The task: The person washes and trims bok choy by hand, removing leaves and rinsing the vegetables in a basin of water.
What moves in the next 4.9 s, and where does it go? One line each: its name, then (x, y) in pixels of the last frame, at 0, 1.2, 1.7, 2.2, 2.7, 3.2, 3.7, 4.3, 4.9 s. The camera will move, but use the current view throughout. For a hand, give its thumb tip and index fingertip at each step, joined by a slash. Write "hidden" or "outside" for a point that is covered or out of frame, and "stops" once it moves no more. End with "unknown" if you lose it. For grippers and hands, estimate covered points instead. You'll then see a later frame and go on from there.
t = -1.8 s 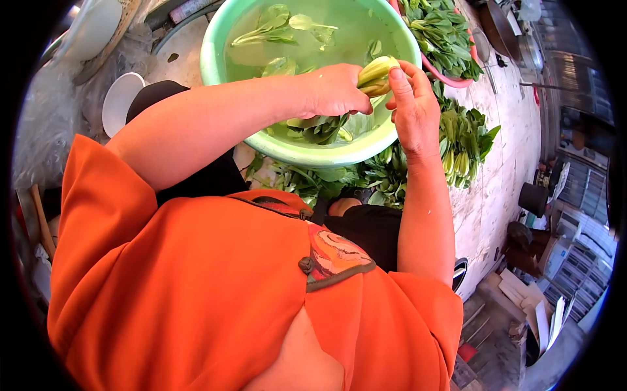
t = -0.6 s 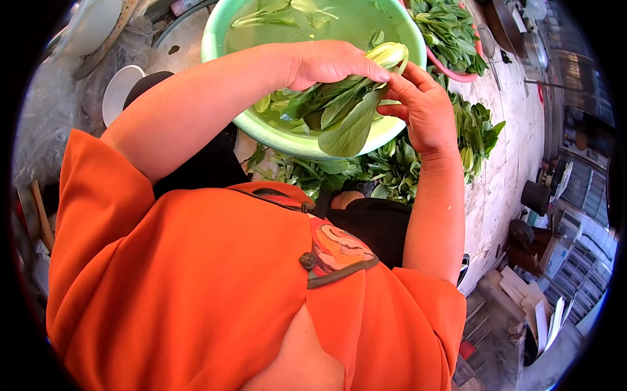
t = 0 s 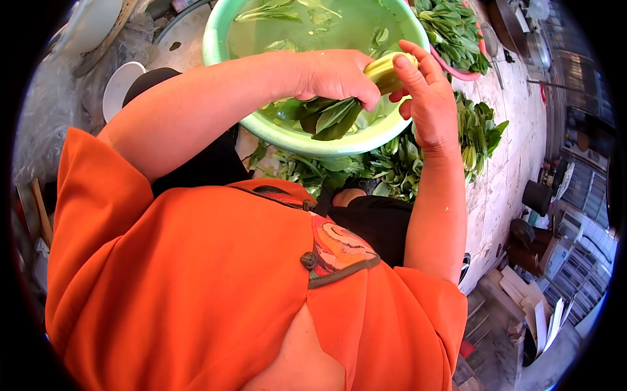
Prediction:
bok choy bunch with pale stems: (359, 90) (369, 50) (375, 62) (370, 71) (367, 65) (352, 52) (337, 106) (348, 47) (371, 48)
left hand: (372, 106)/(375, 96) (393, 48)/(388, 54) (395, 70)/(392, 72) (390, 79)/(387, 80) (386, 65)/(384, 70) (375, 58)/(375, 58) (347, 128)/(352, 116) (371, 63)/(377, 46) (393, 64)/(392, 47)
right hand: (396, 59)/(399, 51) (388, 71)/(384, 70) (383, 79)/(385, 80) (384, 89)/(386, 89) (414, 96)/(396, 92) (375, 105)/(352, 88) (362, 107)/(380, 90) (379, 95)/(372, 109) (487, 95)/(422, 56)

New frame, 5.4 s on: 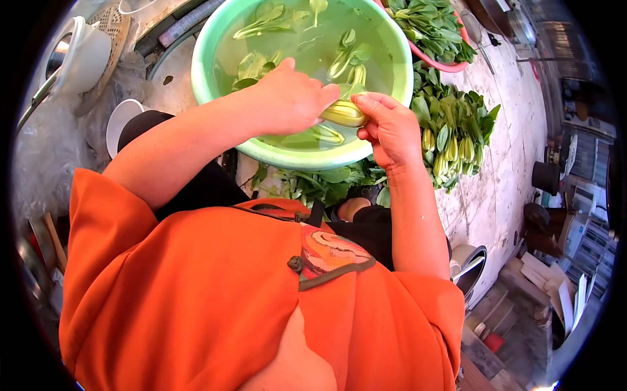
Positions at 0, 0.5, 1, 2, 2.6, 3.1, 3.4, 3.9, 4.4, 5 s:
bok choy bunch with pale stems: (323, 109) (303, 127) (332, 91) hidden hidden hidden hidden hidden hidden hidden
large leafy bok choy: (356, 83) (356, 83) (356, 83) (356, 83) (320, 93) (302, 66) (286, 49) (287, 59) (277, 73) (260, 88)
left hand: (313, 120)/(316, 100) (315, 132)/(322, 103) (330, 110)/(324, 82) (310, 28)/(309, 10) (274, 14)/(276, 4) (279, 24)/(273, 4) (310, 38)/(317, 36) (305, 42)/(305, 36) (303, 63)/(295, 62) (291, 82)/(302, 87)
right hand: (364, 91)/(356, 95) (325, 116)/(324, 111) (333, 93)/(325, 101) (358, 91)/(360, 91) (322, 89)/(334, 85) (309, 68)/(316, 60) (304, 37)/(306, 31) (322, 33)/(317, 27) (323, 52)/(322, 42) (357, 98)/(344, 90)

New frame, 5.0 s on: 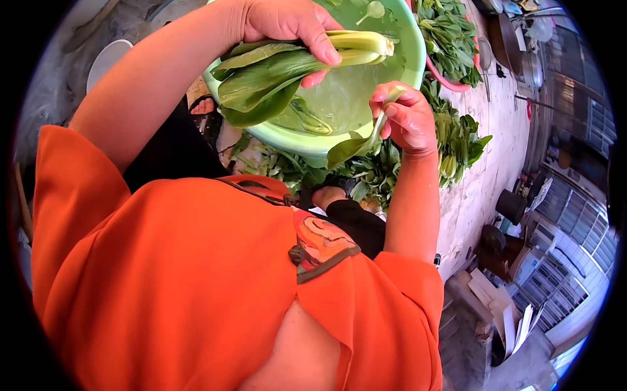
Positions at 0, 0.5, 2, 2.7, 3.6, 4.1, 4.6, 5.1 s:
large leafy bok choy: (299, 66) (323, 71) (317, 32) (311, 37) (303, 15) (288, 6) outside outside
small slender bok choy: (369, 43) (369, 43) (369, 43) (369, 43) (369, 43) (369, 43) (369, 43) (328, 40)
small light green bok choy: (309, 117) (309, 117) (309, 117) (309, 117) (309, 117) (294, 105) (285, 101) (285, 101)
left hand: (338, 73)/(336, 77) (368, 69)/(362, 64) (345, 20)/(333, 15) (340, 25)/(327, 20) outside outside outside outside
right hand: (387, 106)/(374, 92) (397, 56)/(388, 52) (336, 72)/(343, 63) (331, 71)/(339, 61) (311, 146)/(311, 148) (309, 126)/(316, 117) (336, 83)/(341, 77) (326, 58)/(330, 51)

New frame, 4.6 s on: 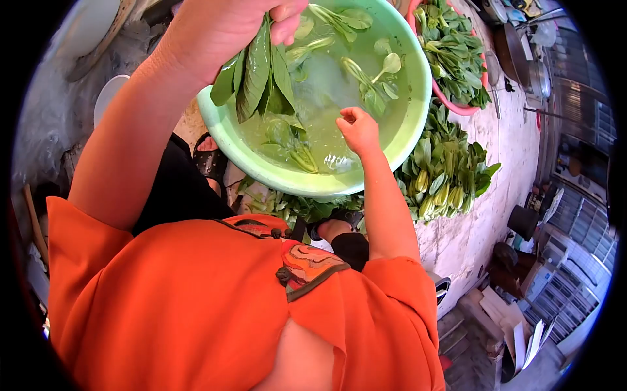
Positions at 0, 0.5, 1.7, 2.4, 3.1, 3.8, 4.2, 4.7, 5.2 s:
large leafy bok choy: (257, 54) (282, 3) (327, 103) (325, 133) (313, 127) (317, 135) stops
small slender bok choy: (366, 85) (331, 72) (343, 230) (360, 254) (341, 236) (350, 259) (352, 276) (350, 265) (339, 245)
left hand: outside outside (376, 130)/(387, 71) (365, 144)/(377, 121) (332, 142)/(344, 115) (352, 167)/(360, 129) (357, 159)/(361, 128) (372, 163)/(373, 138) (357, 161)/(369, 134)
right hand: (338, 122)/(343, 114) (329, 93)/(333, 84) (377, 102)/(383, 90) (398, 148)/(390, 152) (362, 159)/(365, 146) (375, 143)/(381, 120) (382, 147)/(386, 147) (392, 138)/(388, 135) (397, 140)/(379, 119)

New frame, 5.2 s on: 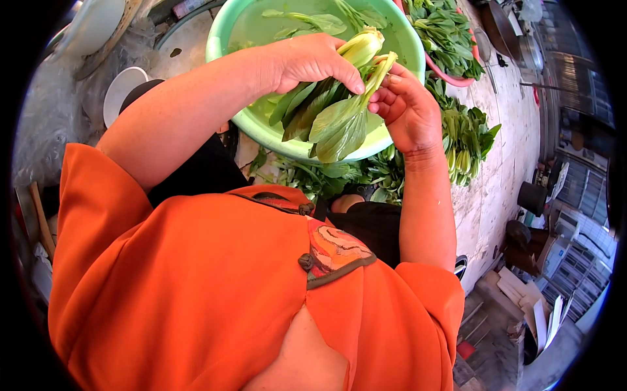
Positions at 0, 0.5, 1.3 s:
large leafy bok choy: (328, 78) (324, 90) (335, 92)
small slender bok choy: (361, 100) (347, 97) (357, 112)
left hand: (364, 90)/(371, 76) (342, 99)/(349, 74) (363, 110)/(376, 93)
right hand: (395, 73)/(378, 62) (370, 95)/(367, 78) (383, 95)/(380, 86)

